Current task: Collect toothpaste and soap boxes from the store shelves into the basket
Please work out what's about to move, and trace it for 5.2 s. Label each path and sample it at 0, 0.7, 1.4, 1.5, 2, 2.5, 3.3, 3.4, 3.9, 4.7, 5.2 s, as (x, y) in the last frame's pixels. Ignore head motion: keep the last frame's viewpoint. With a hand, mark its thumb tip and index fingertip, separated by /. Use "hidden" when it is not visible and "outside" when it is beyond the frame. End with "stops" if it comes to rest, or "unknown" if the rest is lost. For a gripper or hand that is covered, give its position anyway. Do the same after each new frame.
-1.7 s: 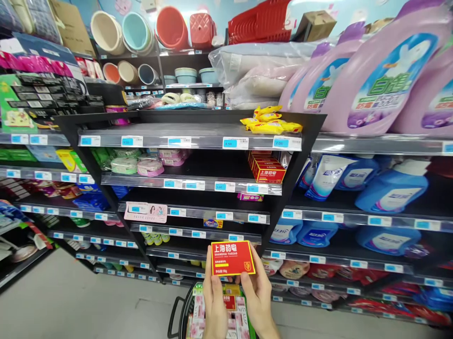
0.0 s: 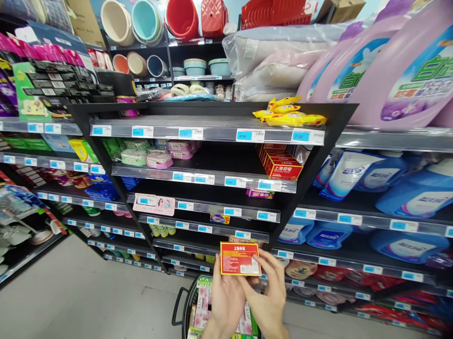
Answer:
red soap box: (240, 259) (237, 257) (247, 260) (251, 261) (259, 254) (255, 258) (259, 275) (260, 271) (254, 268) (239, 266) (240, 264)
left hand: (222, 253)/(238, 242) (217, 254)/(233, 243) (251, 277)/(236, 244) (264, 290)/(237, 245) (252, 269)/(237, 246) (247, 270)/(227, 245) (267, 314)/(269, 307) (264, 309)/(269, 307) (254, 301)/(261, 302) (226, 267)/(223, 255) (250, 286)/(233, 254)
right hand: (244, 269)/(253, 256) (240, 268)/(250, 254) (238, 270)/(248, 249) (242, 268)/(253, 253) (264, 263)/(257, 254) (257, 266)/(259, 249) (262, 246)/(241, 248) (262, 246)/(243, 247) (258, 247)/(240, 244) (249, 265)/(245, 261) (256, 266)/(247, 257)

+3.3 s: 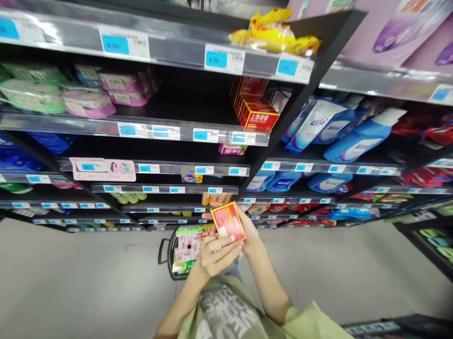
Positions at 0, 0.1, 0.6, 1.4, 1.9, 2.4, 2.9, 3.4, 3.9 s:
red soap box: (229, 223) (230, 220) (225, 218) (210, 220) (212, 219) (194, 231) (193, 230) (194, 228) (211, 229)
left hand: (235, 250)/(237, 245) (233, 247)/(237, 244) (224, 243)/(230, 242) (197, 223)/(194, 213) (221, 234)/(204, 211) (176, 230)/(196, 208) (176, 229)/(198, 208) (177, 232)/(193, 209) (210, 245)/(193, 213)
right hand: (232, 199)/(212, 204) (233, 199)/(214, 202) (228, 201)/(211, 201) (220, 217)/(216, 215) (227, 218)/(218, 211) (203, 250)/(196, 254) (206, 246)/(196, 253) (203, 243)/(195, 240) (208, 239)/(212, 217)

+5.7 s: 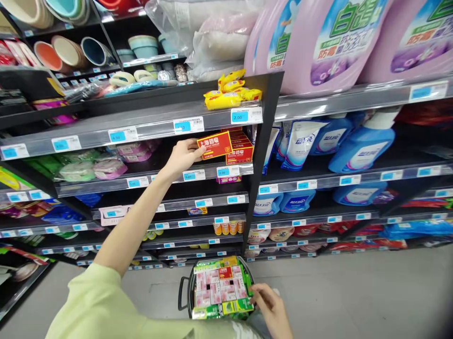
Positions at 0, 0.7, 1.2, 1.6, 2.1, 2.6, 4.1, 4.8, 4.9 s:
red soap box: (226, 273) (226, 273) (226, 273) (226, 273) (226, 273) hidden (204, 294) (195, 299) (195, 294)
left hand: (208, 146)/(206, 143) (228, 129)/(223, 120) (212, 138)/(218, 152) (208, 304)/(213, 304) outside outside (213, 315)/(204, 287) (209, 308)/(194, 284) (202, 302)/(190, 284)

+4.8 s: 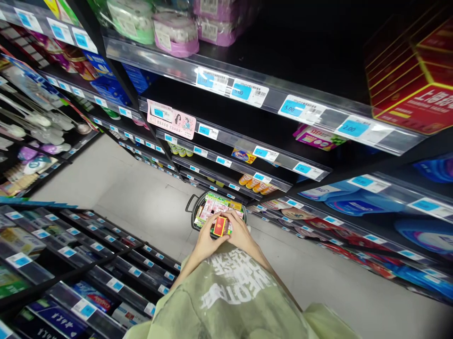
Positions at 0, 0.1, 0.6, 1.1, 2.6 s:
red soap box: (221, 226) (221, 223) (220, 219) (234, 226) (259, 182)
left hand: (228, 236)/(220, 213) (223, 229)/(214, 210) (213, 219)/(210, 208) (223, 232)/(232, 236) (255, 183)/(244, 169)
right hand: (224, 233)/(220, 215) (226, 231)/(222, 214) (226, 228)/(229, 209) (241, 226)/(239, 221) (272, 212)/(261, 210)

